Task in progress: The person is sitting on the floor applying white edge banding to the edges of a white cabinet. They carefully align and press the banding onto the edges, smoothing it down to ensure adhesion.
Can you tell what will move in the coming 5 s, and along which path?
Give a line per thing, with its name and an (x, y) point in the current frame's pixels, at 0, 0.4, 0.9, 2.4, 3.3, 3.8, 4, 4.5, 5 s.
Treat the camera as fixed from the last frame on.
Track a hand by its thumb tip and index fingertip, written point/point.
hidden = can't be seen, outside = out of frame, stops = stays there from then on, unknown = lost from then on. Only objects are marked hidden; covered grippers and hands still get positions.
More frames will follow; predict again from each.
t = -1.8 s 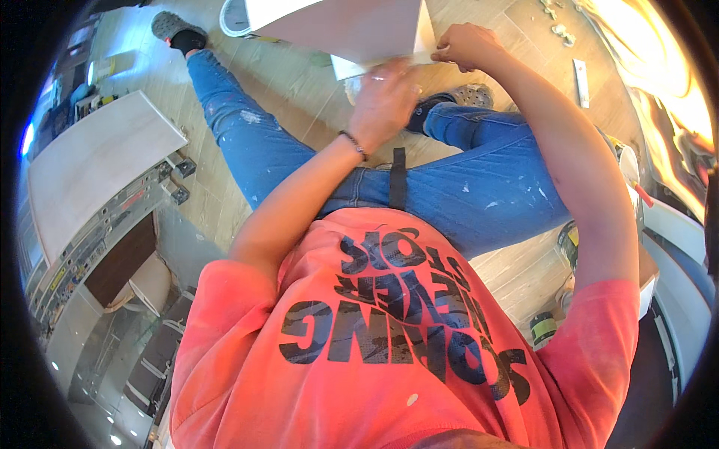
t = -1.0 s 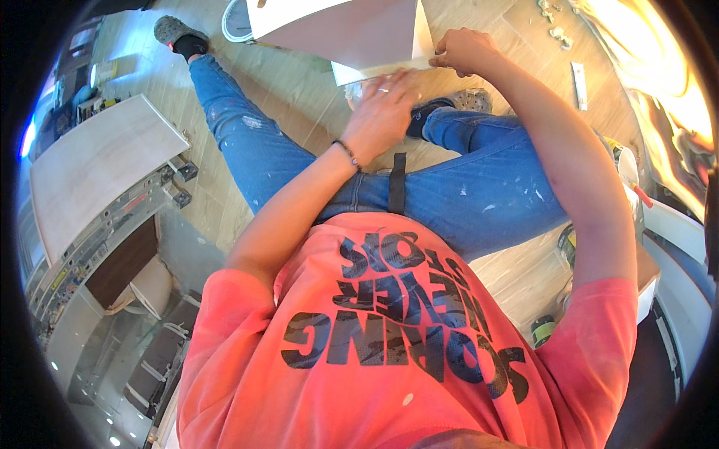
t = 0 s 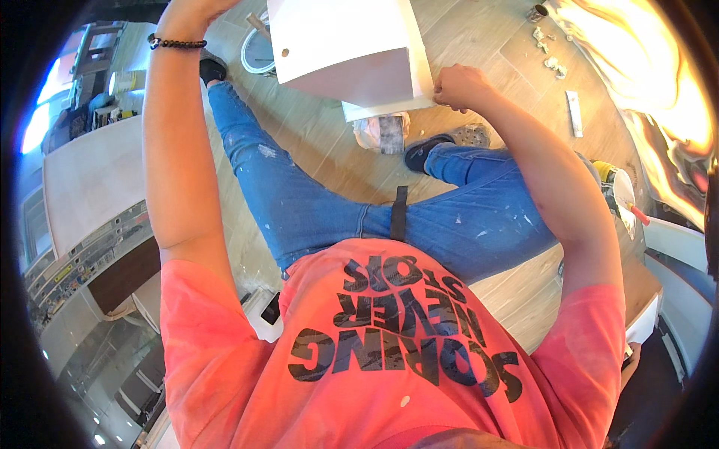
small dark cutter blade: hidden (435, 171) (422, 105) (429, 97) stops
left hand: outside (406, 157)/(408, 128) (424, 114)/(415, 114) (431, 104)/(426, 108) stops

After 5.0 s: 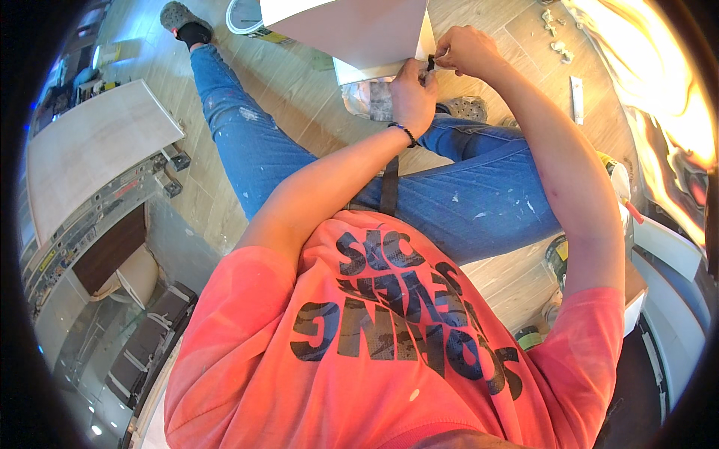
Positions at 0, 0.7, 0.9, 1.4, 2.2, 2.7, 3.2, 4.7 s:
small dark cutter blade: (430, 63) (432, 64) (432, 65) (430, 68) (413, 101) (356, 103) (191, 24) (143, 50)
roll of white tape: hidden hidden hidden hidden (467, 77) (467, 79) (466, 82) (680, 191)
left hand: (434, 74)/(422, 71) (436, 76)/(422, 71) (436, 76)/(422, 72) (432, 80)/(419, 73) (403, 110)/(419, 73) (351, 111)/(373, 71) (207, 38)/(200, 25) (153, 34)/(159, 22)
right hand: (443, 61)/(444, 60) (447, 62)/(443, 60) (448, 63)/(443, 60) (454, 57)/(450, 44) (429, 69)/(447, 45) (429, 69)/(451, 50) (434, 71)/(450, 51) (660, 177)/(659, 156)

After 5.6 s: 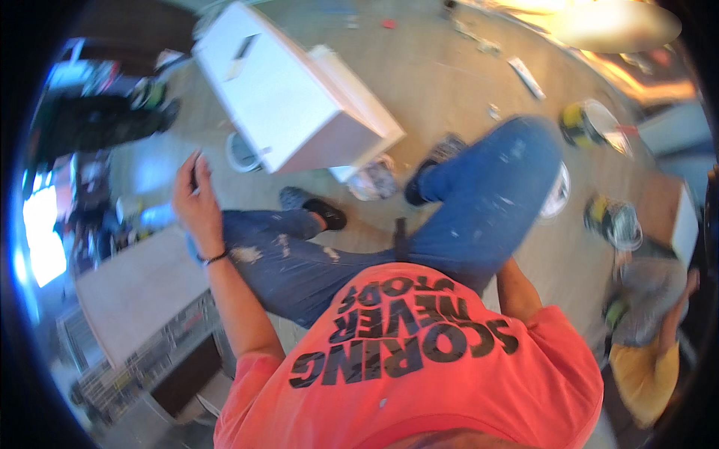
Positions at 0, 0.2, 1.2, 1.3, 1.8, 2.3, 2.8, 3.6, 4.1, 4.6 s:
small dark cutter blade: (193, 177) (175, 138) (499, 247) (530, 248) (516, 223) hidden hidden hidden hidden hidden
black smartphone: hidden hidden hidden hidden hidden hidden (268, 378) (331, 377) (347, 369) (244, 367)
left hand: (200, 160)/(197, 151) (193, 112)/(187, 95) (484, 254)/(503, 235) (473, 261)/(498, 240) (333, 253)/(334, 227) (223, 288)/(204, 289) (278, 238)/(240, 229) (320, 356)/(341, 371) (333, 353)/(350, 366) (255, 358)/(250, 361)
right hand: (505, 222)/(506, 226) (503, 221)/(504, 225) (501, 263)/(513, 246) (520, 256)/(525, 250) (512, 223)/(511, 224) (527, 193)/(527, 189) (530, 76)/(525, 78) (477, 41)/(487, 59) (496, 46)/(502, 57) (297, 271)/(281, 252)

